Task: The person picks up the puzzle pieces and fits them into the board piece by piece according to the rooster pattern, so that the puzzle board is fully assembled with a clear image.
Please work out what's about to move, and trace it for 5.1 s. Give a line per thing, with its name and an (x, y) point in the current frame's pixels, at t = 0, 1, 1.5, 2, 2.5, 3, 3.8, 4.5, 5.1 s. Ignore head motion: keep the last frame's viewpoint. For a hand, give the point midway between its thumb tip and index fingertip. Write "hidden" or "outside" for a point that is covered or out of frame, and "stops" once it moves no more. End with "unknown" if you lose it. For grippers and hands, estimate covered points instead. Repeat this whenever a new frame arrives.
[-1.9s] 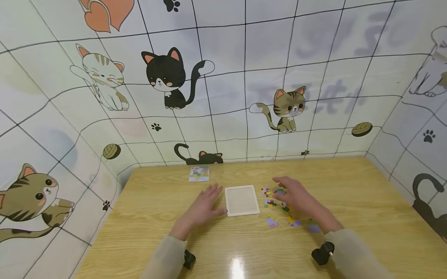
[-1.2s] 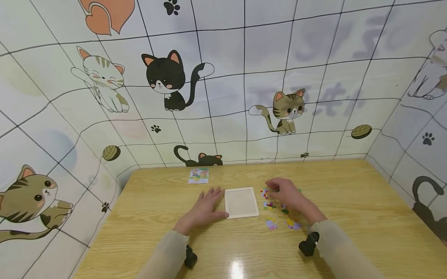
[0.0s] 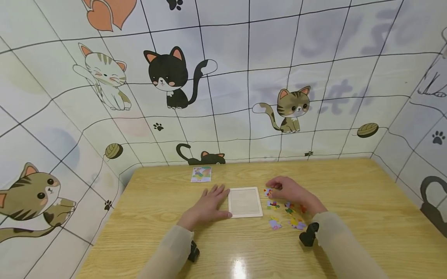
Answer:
lilac puzzle piece with red and yellow patches: (269, 192) (269, 189) (261, 188) (244, 192) (239, 194) stops
right hand: (270, 191) (272, 188) (263, 186) (246, 189) (240, 191) (238, 192) (238, 192) (238, 192) (237, 197)

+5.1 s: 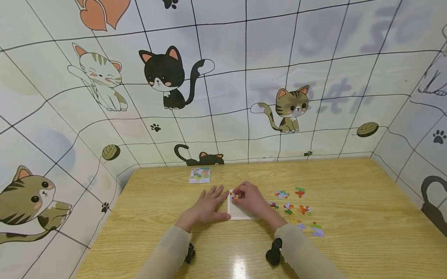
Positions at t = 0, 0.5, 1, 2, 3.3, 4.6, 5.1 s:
blue and green puzzle piece with red tab: (282, 195) (282, 195) (282, 195) (282, 195) (281, 194) (275, 192) (249, 195)
right hand: (236, 198) (235, 198) (237, 199) (240, 194) (282, 195) (277, 191) (252, 193)

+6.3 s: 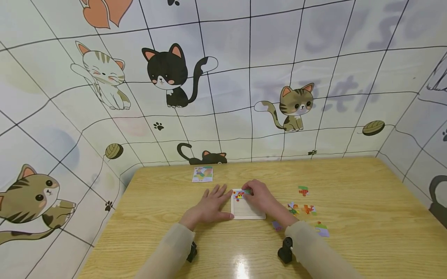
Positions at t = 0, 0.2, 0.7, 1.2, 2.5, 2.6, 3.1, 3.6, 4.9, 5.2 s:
green and orange-red corner puzzle piece: (303, 190) (303, 190) (303, 190) (303, 190) (303, 190) (303, 190) (304, 190) (305, 190) (260, 192) (255, 195)
right hand: (246, 194) (246, 193) (246, 195) (246, 197) (305, 188) (305, 188) (306, 190) (306, 192) (263, 190) (259, 193)

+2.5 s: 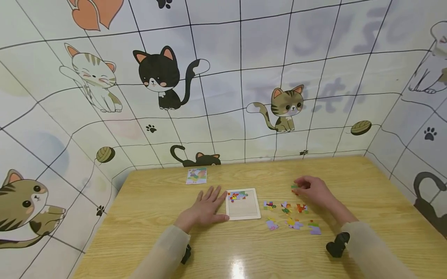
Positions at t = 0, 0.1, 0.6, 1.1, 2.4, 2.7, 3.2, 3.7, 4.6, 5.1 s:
green and orange-red corner puzzle piece: (295, 189) (296, 189) (296, 189) (297, 190) (254, 192) (249, 195) stops
right hand: (297, 187) (297, 188) (298, 189) (298, 191) (257, 190) (252, 193) stops

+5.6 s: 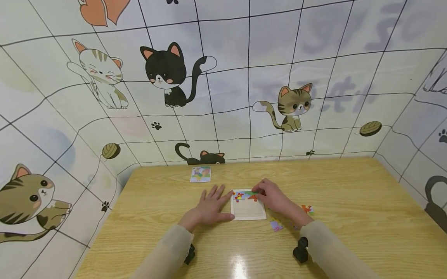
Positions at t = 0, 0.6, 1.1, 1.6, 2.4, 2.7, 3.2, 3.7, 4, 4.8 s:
lilac and green puzzle piece with dark patch: (273, 206) (273, 206) (273, 206) (274, 205) (273, 205) (271, 203) (251, 203) (240, 202) stops
right hand: (257, 195) (261, 191) (276, 200) (278, 204) (278, 206) (276, 203) (256, 203) (245, 202) stops

